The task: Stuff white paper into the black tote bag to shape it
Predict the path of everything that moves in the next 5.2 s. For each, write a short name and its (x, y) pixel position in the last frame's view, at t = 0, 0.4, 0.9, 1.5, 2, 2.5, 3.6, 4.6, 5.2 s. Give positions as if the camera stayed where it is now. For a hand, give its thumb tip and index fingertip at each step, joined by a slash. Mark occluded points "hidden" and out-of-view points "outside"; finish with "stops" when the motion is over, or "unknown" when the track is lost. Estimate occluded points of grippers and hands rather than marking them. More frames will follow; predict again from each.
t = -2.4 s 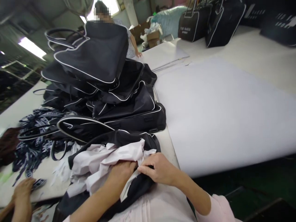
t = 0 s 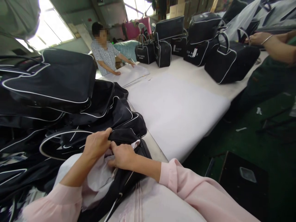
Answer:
black tote bag with white piping: (113, 177) (108, 177) (106, 182) (112, 178) (113, 175) (112, 177) (112, 169) (104, 180) (101, 191)
crumpled white stuffing paper: (97, 175) (101, 169) (90, 174) (97, 169) (96, 170) (88, 177) hidden (86, 170) (86, 174)
left hand: (108, 139)/(110, 136) (111, 140)/(114, 136) (106, 143)/(108, 141) (107, 141)/(109, 134) (111, 138)/(113, 133) (116, 143)/(118, 140) unknown
right hand: (108, 164)/(112, 148) (120, 145)/(121, 143) (121, 153)/(121, 149) (138, 147)/(136, 146) (139, 149)/(129, 152) (132, 149)/(124, 151) (127, 146)/(127, 150) (127, 141)/(127, 142) (123, 170)/(127, 168)

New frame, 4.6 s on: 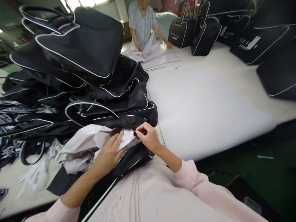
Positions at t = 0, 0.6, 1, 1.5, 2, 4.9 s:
black tote bag with white piping: (109, 163) (104, 173) (113, 165) (130, 139) (125, 150) (130, 154)
crumpled white stuffing paper: (95, 147) (94, 151) (104, 148) (119, 141) (113, 148) (131, 140)
left hand: (126, 148)/(125, 133) (117, 158)/(120, 144) (128, 153)/(134, 152) (141, 166)/(145, 154) (125, 176)/(133, 166) (121, 116)/(120, 121)
right hand: (138, 132)/(138, 133) (128, 160)/(132, 159) (132, 156)/(138, 154) (145, 147)/(151, 149) unknown

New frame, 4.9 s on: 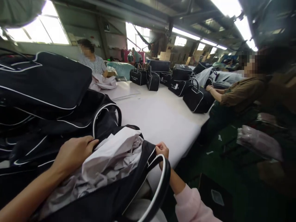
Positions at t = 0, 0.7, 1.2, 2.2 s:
black tote bag with white piping: (106, 182) (121, 186) (146, 170) (121, 192)
crumpled white stuffing paper: (106, 165) (119, 167) (171, 156) hidden
left hand: (96, 141)/(93, 149) (109, 143)/(106, 145) (163, 204)/(157, 210) outside
right hand: (156, 147)/(158, 148) (159, 135)/(160, 137) (148, 114)/(147, 111) unknown

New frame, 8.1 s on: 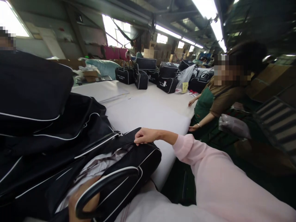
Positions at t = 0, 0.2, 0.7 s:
black tote bag with white piping: (109, 176) (104, 189) (96, 192)
crumpled white stuffing paper: (97, 170) (84, 183) (65, 201)
left hand: (98, 185)/(102, 179) (102, 178)/(103, 178) (29, 212)/(38, 197)
right hand: (135, 144)/(139, 147) (109, 164)/(116, 165) (103, 169)/(114, 169)

